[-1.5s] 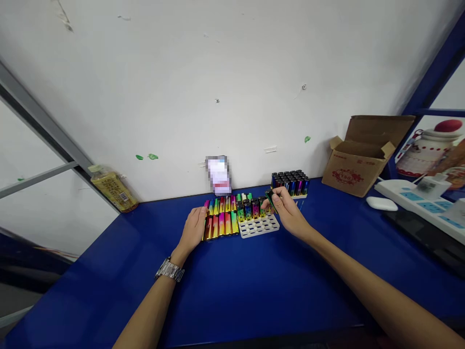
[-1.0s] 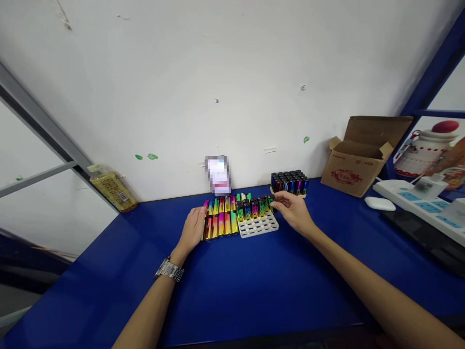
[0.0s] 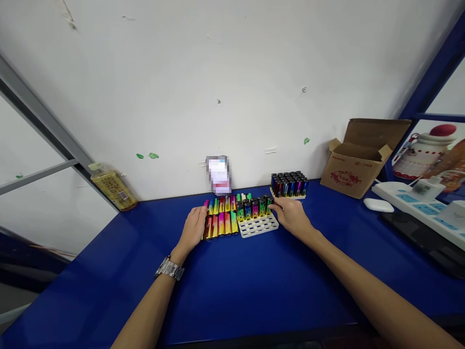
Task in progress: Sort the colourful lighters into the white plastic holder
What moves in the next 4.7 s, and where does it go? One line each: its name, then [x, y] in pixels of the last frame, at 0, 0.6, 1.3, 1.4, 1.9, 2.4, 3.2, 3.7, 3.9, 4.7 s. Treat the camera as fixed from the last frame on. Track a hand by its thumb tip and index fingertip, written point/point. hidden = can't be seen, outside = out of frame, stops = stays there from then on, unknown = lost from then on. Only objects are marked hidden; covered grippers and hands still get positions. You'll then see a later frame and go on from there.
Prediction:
green and yellow lighter: [234, 222] [234, 222] [236, 227] [237, 231] [240, 238] [251, 212] [261, 220] [261, 220] [260, 218] [247, 211]
red and yellow lighter: [227, 224] [227, 224] [227, 232] stops
right hand: [271, 203]/[276, 213] [269, 201]/[276, 211] [229, 232]/[236, 232] [230, 231]/[239, 235] [240, 248]/[247, 245] [247, 217]/[244, 216] [261, 209]/[261, 227] [261, 208]/[261, 227] [260, 204]/[259, 225] [247, 212]/[244, 211]

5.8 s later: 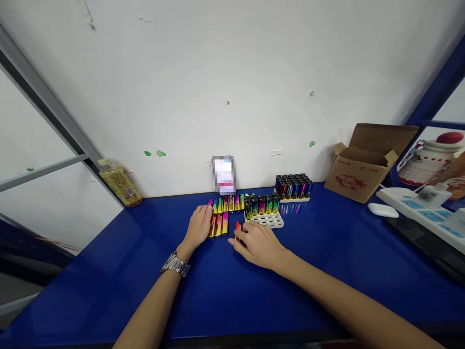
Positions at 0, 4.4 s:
right hand: [231, 240]/[236, 236] [220, 247]/[223, 236]

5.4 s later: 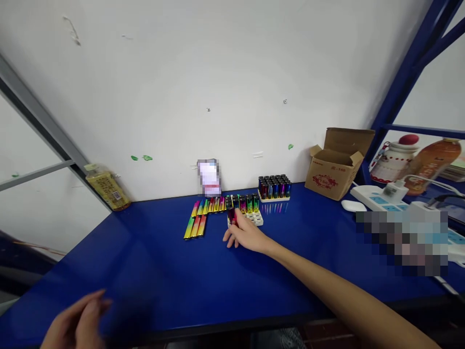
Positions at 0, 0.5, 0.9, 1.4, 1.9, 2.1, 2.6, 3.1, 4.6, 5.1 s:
magenta and yellow lighter: [232, 217] [242, 221] [245, 218] [247, 215] [245, 215] [242, 208] [237, 210] [236, 210] hidden hidden
right hand: [230, 230]/[227, 222] [236, 213]/[242, 227] unknown

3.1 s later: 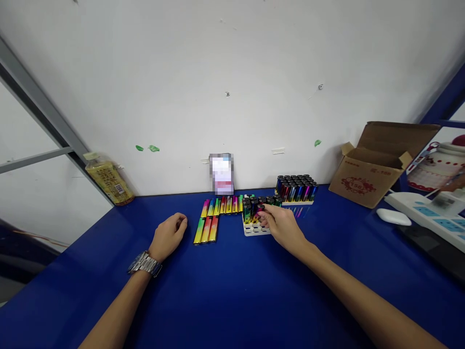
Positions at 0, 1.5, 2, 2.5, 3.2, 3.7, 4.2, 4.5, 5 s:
red and yellow lighter: hidden hidden outside outside [284, 216] [276, 223] [274, 224] [276, 223] [272, 227]

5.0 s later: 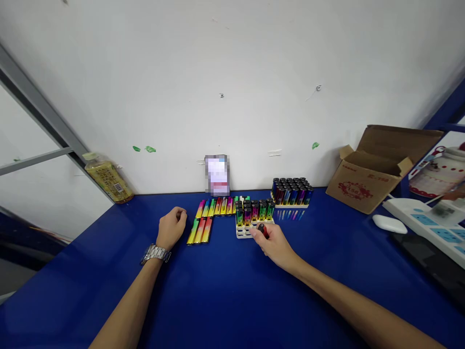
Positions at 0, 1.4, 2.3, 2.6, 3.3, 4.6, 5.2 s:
red and yellow lighter: [264, 231] [255, 215] stops
red and yellow lighter: [206, 230] [206, 230] [220, 243] [226, 246] [273, 221] [272, 226] [265, 213]
right hand: [249, 228]/[265, 239] [258, 217]/[252, 209] [215, 246]/[219, 241] [227, 253]/[226, 255] [271, 208]/[272, 233] [271, 213]/[269, 233] [264, 210]/[264, 208]

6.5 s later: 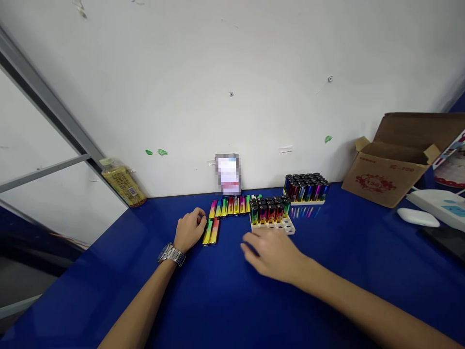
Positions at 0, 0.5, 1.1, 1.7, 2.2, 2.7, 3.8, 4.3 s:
red and yellow lighter: [214, 231] [231, 239] [235, 242] [272, 237] [277, 235] [277, 235] [287, 210] [287, 210]
right hand: [244, 244]/[248, 249] [220, 243]/[229, 245] [237, 251]/[238, 245] [267, 221]/[269, 246] [274, 217]/[277, 247] [274, 220]/[275, 244] [285, 210]/[286, 212] [288, 200]/[299, 216]

